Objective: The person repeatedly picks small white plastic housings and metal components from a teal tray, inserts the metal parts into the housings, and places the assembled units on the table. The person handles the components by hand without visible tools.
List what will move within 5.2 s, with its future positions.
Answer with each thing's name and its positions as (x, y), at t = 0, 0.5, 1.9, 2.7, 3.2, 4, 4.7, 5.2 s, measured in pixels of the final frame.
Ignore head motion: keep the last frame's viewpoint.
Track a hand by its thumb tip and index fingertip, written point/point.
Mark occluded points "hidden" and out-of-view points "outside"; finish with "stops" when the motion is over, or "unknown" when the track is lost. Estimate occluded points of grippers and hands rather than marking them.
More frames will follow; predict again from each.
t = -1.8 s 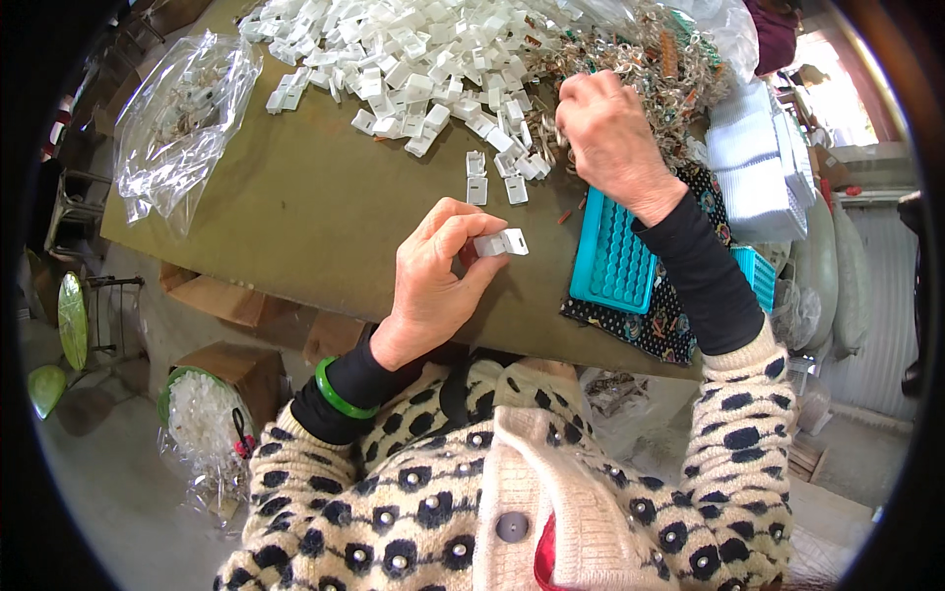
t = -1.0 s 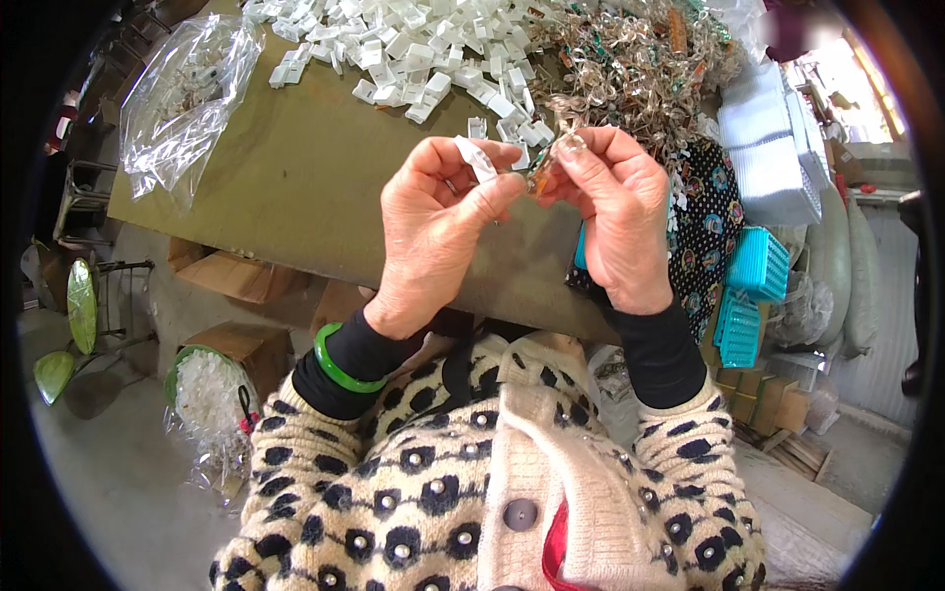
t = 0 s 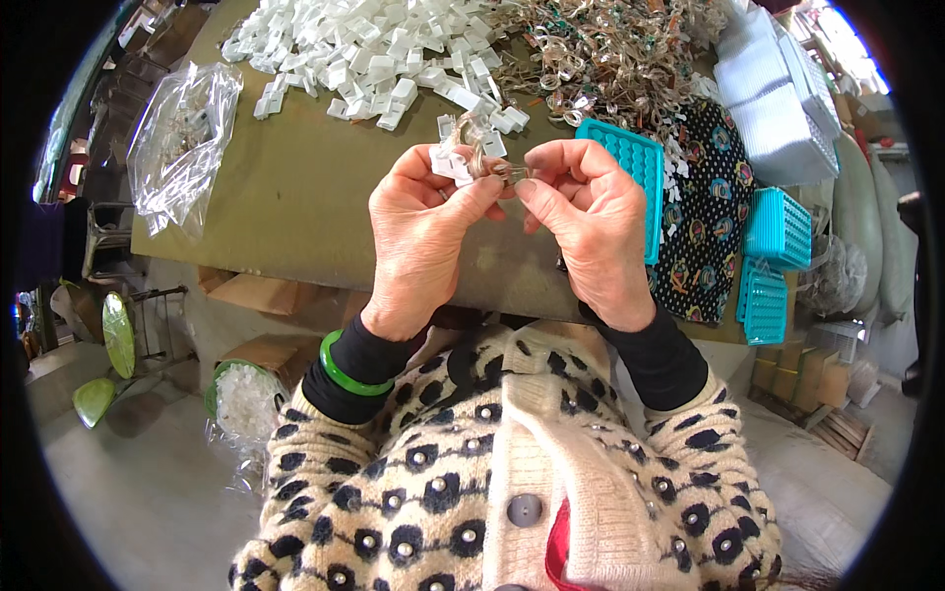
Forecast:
white hinged plastic housing: (450, 163) (465, 116) (424, 199) (435, 198) (443, 197) (517, 219) (486, 194) (479, 187)
small circuit board with coiled wire: (515, 174) (557, 161) (500, 190) (505, 212) (507, 213) (528, 190) (502, 230) (513, 209)
small green circuit board with wire: (475, 142) (492, 118) (524, 156) stops
small orange strip: hidden hidden (508, 195) hidden hidden (452, 189) stops
left hand: (492, 174)/(476, 156) (503, 139)/(480, 112) (479, 197)/(459, 181) (475, 214)/(462, 182) (484, 201)/(471, 187) (520, 240)/(528, 205) (474, 215)/(498, 184) (479, 222)/(483, 184)
right hand: (520, 183)/(529, 160) (569, 154)/(556, 143) (521, 201)/(522, 188) (530, 218)/(535, 218) (529, 215)/(529, 206) (544, 196)/(544, 188) (522, 230)/(522, 224) (526, 220)/(528, 210)

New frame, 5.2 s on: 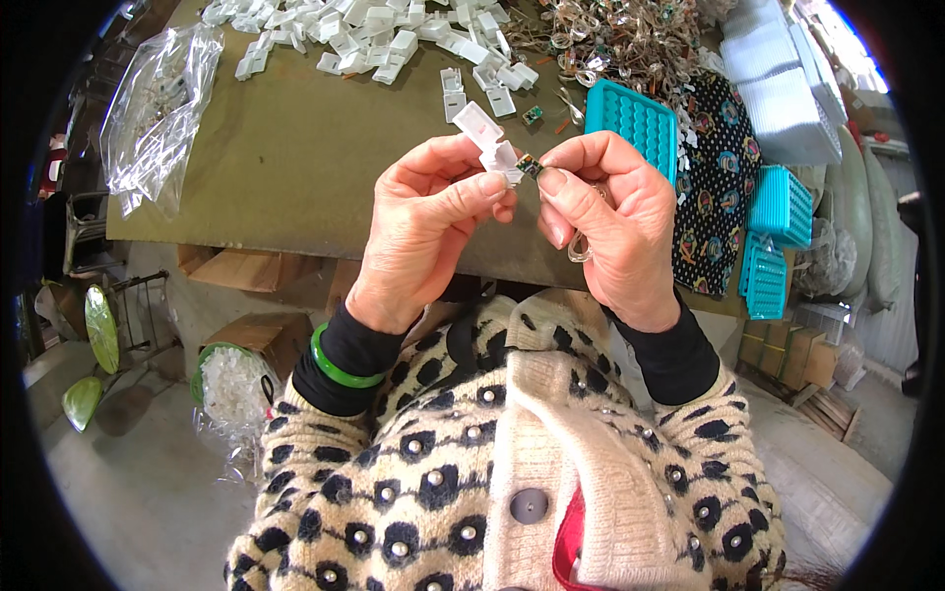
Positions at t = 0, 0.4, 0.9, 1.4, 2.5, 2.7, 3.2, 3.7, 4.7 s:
white hinged plastic housing: (489, 142) (495, 153) (506, 155) (489, 158) (505, 185) (501, 169) (488, 165) (472, 160) (479, 168)
small circuit board with coiled wire: (529, 167) (518, 180) (521, 169) (508, 172) (509, 210) (502, 189) (489, 183) (473, 180) (482, 187)
empty teal plastic tray: (632, 148) (632, 148) (632, 148) (632, 148) (632, 148) (635, 157) (719, 131) (832, 312) (759, 273)
left hand: (490, 180)/(492, 139) (505, 192)/(487, 160) (513, 178)/(498, 159) (484, 171)/(490, 140) (500, 216)/(505, 187) (500, 194)/(499, 169) (485, 181)/(485, 161) (470, 175)/(471, 156) (476, 187)/(477, 166)
right hand: (544, 179)/(545, 169) (532, 187)/(530, 179) (553, 187)/(546, 181) (528, 194)/(536, 180) (589, 215)/(603, 188) (608, 217)/(615, 221) (723, 199)/(738, 200) (827, 318)/(830, 323) (768, 265)/(771, 258)

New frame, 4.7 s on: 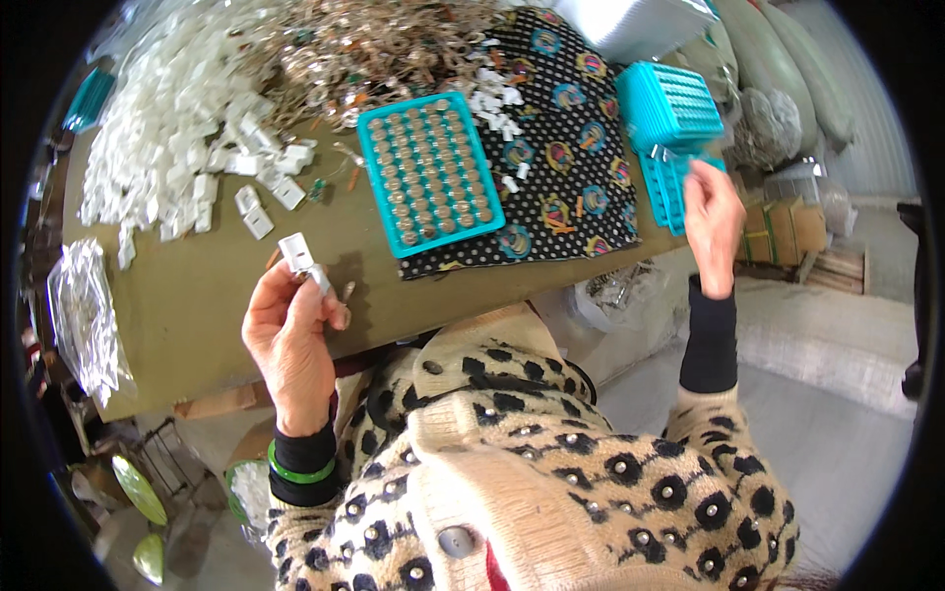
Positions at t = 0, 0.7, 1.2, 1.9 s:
white hinged plastic housing: (304, 263) (325, 242) (338, 209) (364, 202)
small circuit board with coiled wire: (316, 278) (333, 260) (343, 228) (369, 223)
left hand: (309, 282)/(304, 261) (328, 265)/(327, 234) (342, 243)/(340, 202) (372, 242)/(359, 199)
right hand: (688, 177)/(689, 166) (454, 100)/(454, 93) (477, 110)/(469, 101) (394, 211)/(374, 202)

